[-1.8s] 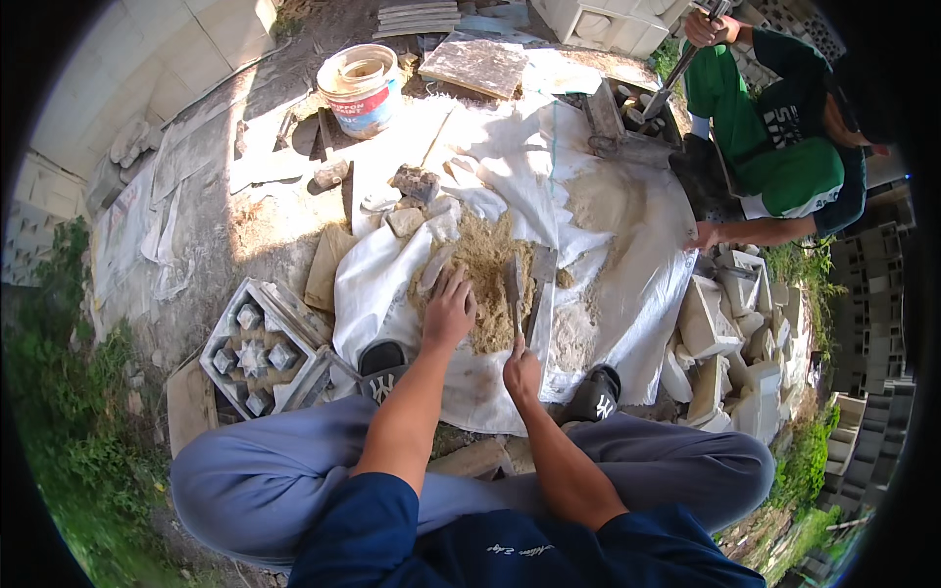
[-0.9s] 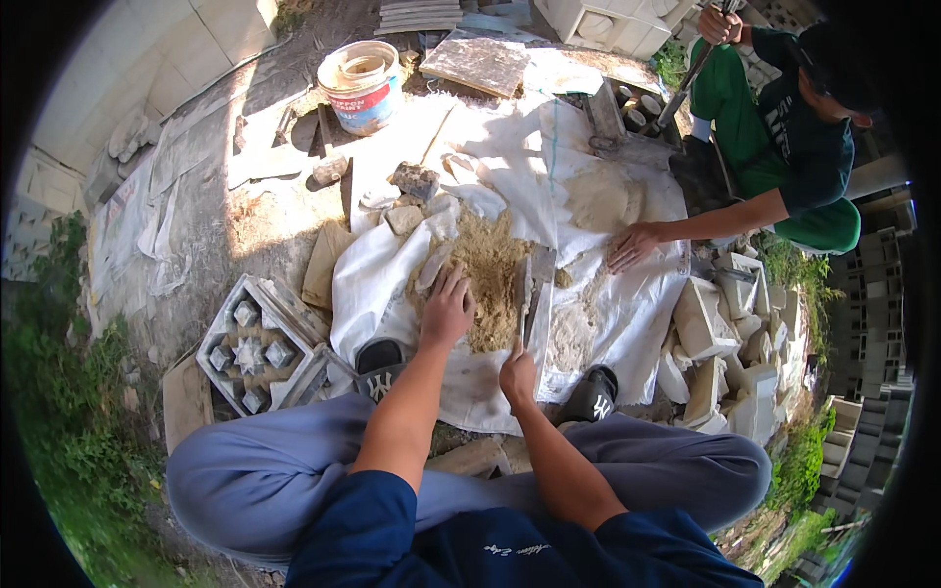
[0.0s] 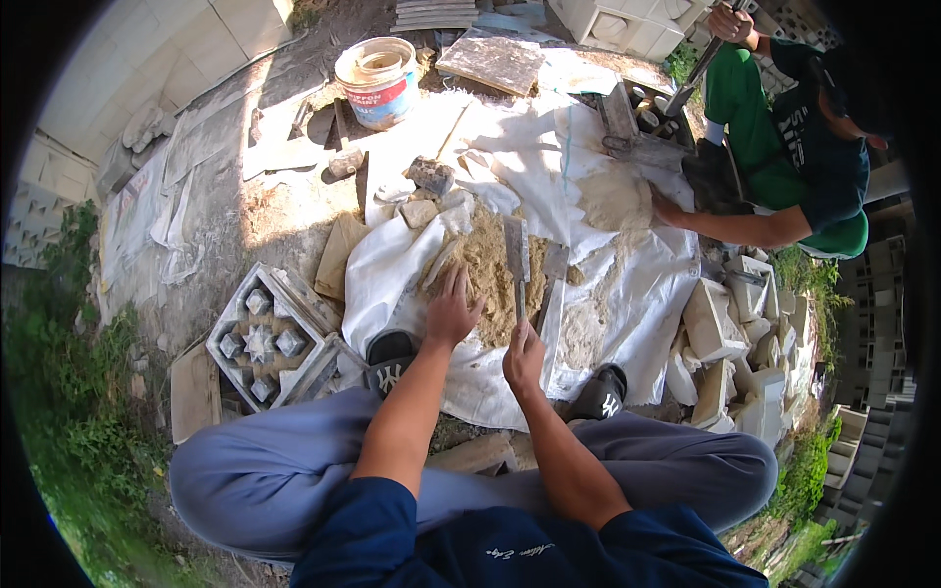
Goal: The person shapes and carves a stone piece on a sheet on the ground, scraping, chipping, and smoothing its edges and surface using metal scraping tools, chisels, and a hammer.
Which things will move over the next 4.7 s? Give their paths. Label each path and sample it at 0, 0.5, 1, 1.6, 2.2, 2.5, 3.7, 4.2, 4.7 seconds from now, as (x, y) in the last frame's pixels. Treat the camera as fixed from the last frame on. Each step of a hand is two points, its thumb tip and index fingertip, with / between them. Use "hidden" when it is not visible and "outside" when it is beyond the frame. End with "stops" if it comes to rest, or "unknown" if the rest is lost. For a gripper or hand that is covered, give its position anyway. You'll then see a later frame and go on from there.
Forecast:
metal tamping hammer with a thick block head: (520, 294) (519, 301) (508, 303) (522, 311) (524, 309) (505, 331) (523, 309) (529, 297) (519, 303)
left hand: (482, 300)/(462, 264) (479, 311)/(453, 268) (488, 324)/(455, 270) stops
right hand: (520, 320)/(513, 342) (520, 323)/(514, 345) (513, 327)/(511, 347) (518, 340)/(513, 357) (518, 340)/(512, 353) (512, 356)/(511, 377) (524, 336)/(514, 353) (531, 325)/(525, 343) (525, 329)/(519, 345)

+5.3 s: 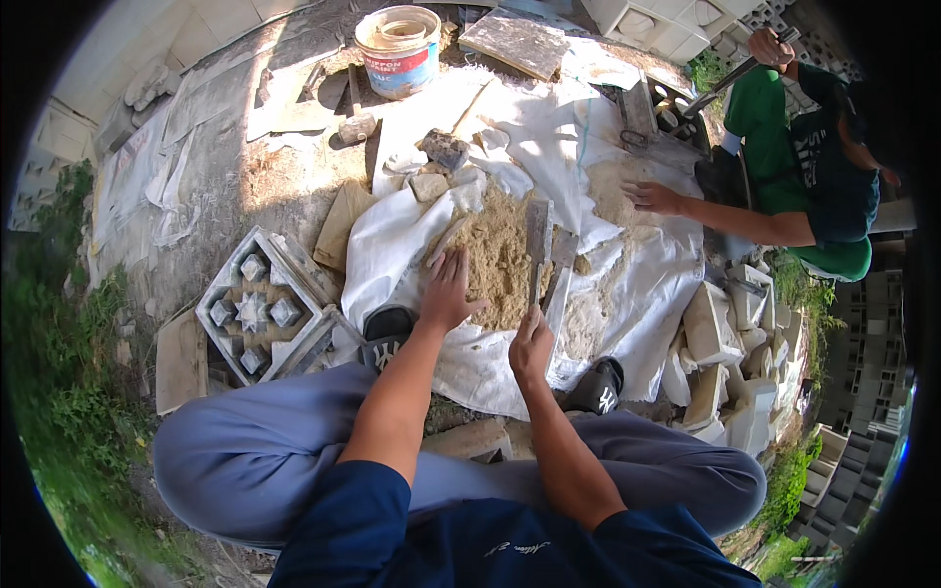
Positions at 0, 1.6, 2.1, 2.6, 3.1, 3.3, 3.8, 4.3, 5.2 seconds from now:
metal tamping hammer with a thick block head: (535, 276) (526, 281) (524, 281) (507, 291) (508, 297) (527, 273) (515, 276) (505, 279) (525, 264)
right hand: (532, 308)/(523, 323) (527, 312)/(519, 329) (524, 309)/(516, 328) (514, 319)/(510, 336) (517, 320)/(514, 338) (521, 304)/(514, 316) (521, 303)/(513, 326) (509, 304)/(506, 322) (518, 292)/(510, 305)

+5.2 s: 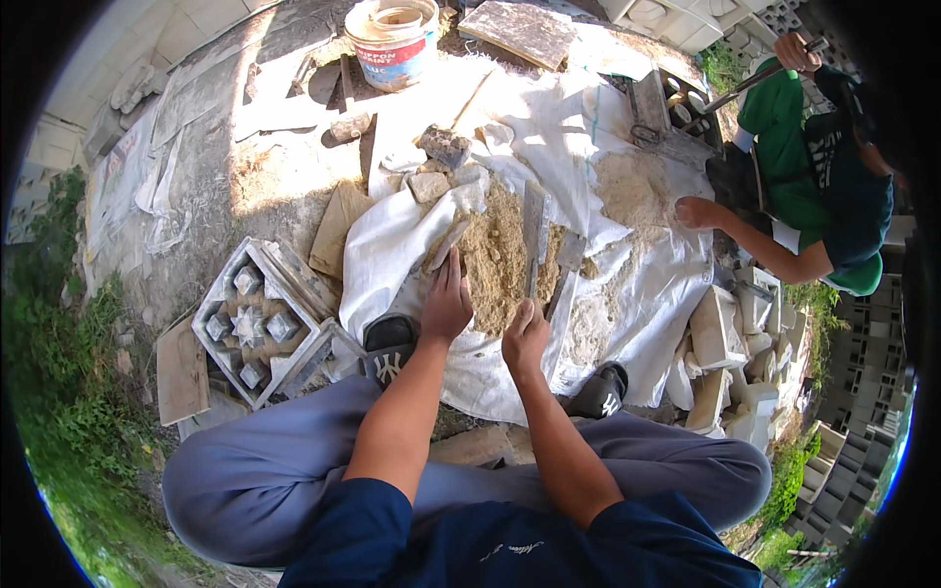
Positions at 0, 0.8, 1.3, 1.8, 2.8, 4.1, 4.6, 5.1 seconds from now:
metal tamping hammer with a thick block head: (532, 268) (510, 291) (513, 280) (506, 278) (558, 293) (532, 294) (538, 306) (521, 307)
right hand: (524, 298)/(516, 309) (517, 318)/(515, 336) (520, 306)/(519, 324) (512, 308)/(513, 324) (540, 315)/(527, 323) (531, 317)/(521, 339) (538, 325)/(527, 351) (523, 333)/(515, 350)

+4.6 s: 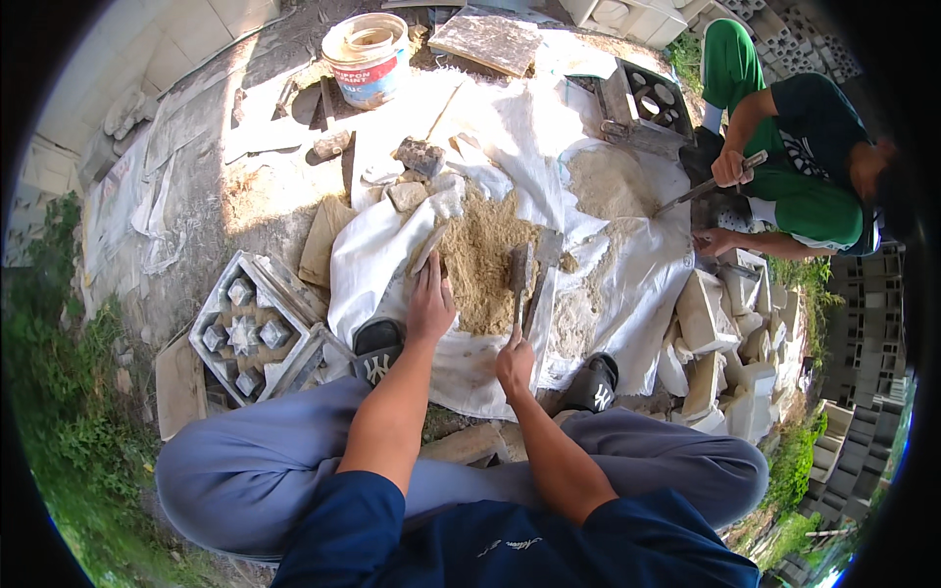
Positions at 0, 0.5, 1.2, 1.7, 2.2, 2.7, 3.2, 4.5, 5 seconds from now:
metal tamping hammer with a thick block head: (518, 303) (501, 306) (501, 287) (501, 294) (491, 296) (508, 292) (524, 286) (498, 285) (505, 294)
left hand: (446, 280)/(435, 249) (444, 281)/(432, 250) (444, 281)/(433, 251) (444, 280)/(433, 250) (443, 281)/(431, 251) (445, 281)/(434, 250) (446, 279)/(434, 249) (445, 284)/(433, 253) (451, 277)/(449, 262)
right hand: (519, 322)/(511, 349) (505, 331)/(500, 349) (506, 316)/(502, 338) (507, 318)/(507, 341) (502, 321)/(501, 335) (512, 318)/(509, 334) (519, 311)/(511, 323) (500, 308)/(502, 328) (502, 314)/(500, 339)

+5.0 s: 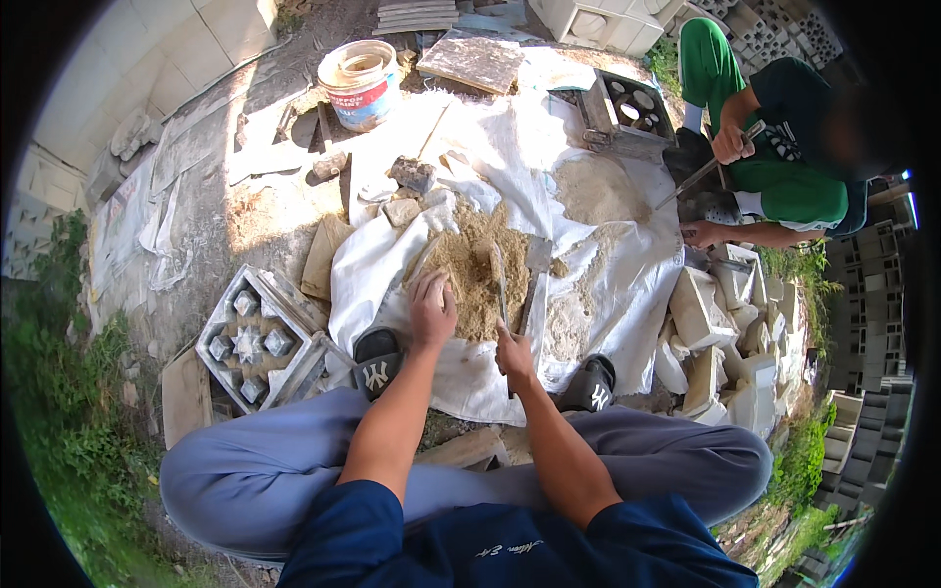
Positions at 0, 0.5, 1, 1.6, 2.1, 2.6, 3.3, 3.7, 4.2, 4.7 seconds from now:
metal tamping hammer with a thick block head: (501, 301) (505, 308) (486, 309) (482, 265) (461, 258) (438, 252) stops
long metal scraper with a flat square head: (531, 290) (531, 290) (529, 296) (527, 299) (515, 317) (511, 306) (516, 288) (513, 311) (501, 312) (510, 314)
left hand: (448, 286)/(446, 272) (494, 292)/(491, 291) (495, 305)/(484, 294) (480, 259)/(494, 261) (442, 216)/(462, 254) (417, 209)/(432, 246) (402, 213)/(418, 251) (406, 214)/(422, 249) (389, 214)/(408, 248) (397, 213)/(413, 247)
right hand: (499, 321)/(499, 345) (499, 328)/(490, 340) (531, 309)/(532, 312) (516, 312)/(530, 313) (502, 321)/(503, 320) (510, 305)/(501, 341) (516, 290)/(507, 321) (512, 308)/(507, 339) stops

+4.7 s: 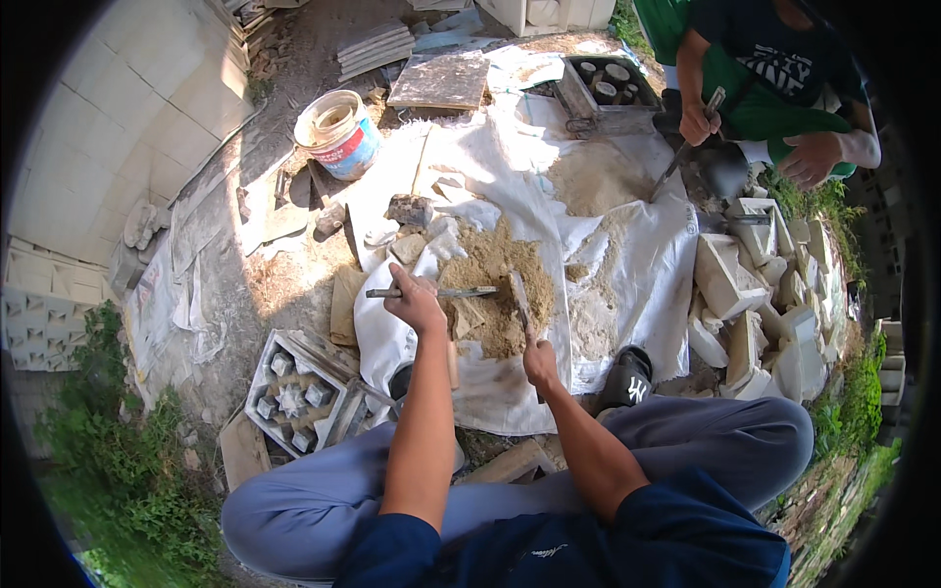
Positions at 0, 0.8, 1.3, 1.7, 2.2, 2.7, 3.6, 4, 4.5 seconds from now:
metal tamping hammer with a thick block head: (434, 293) (427, 296) (430, 296) (456, 270) (498, 280) (539, 298) (518, 298) (510, 308) (499, 321)
long metal scraper with a flat square head: (528, 326) (517, 307) (520, 317) (547, 284) (530, 283) (504, 281) stops
left hand: (390, 260)/(413, 288) (383, 270)/(411, 297) (382, 269)/(410, 294) (455, 260)/(457, 256) (489, 300)/(478, 269) (485, 336)/(481, 290) (494, 337)/(486, 306) (477, 339)/(484, 302) (489, 343)/(488, 305)
right hand: (525, 323)/(528, 353) (516, 325)/(513, 340) (520, 332)/(520, 348) (555, 273)/(558, 268) (485, 245)/(496, 278) (550, 246)/(561, 281) (510, 251)/(526, 292) (504, 266)/(517, 303) (494, 285)/(508, 317)

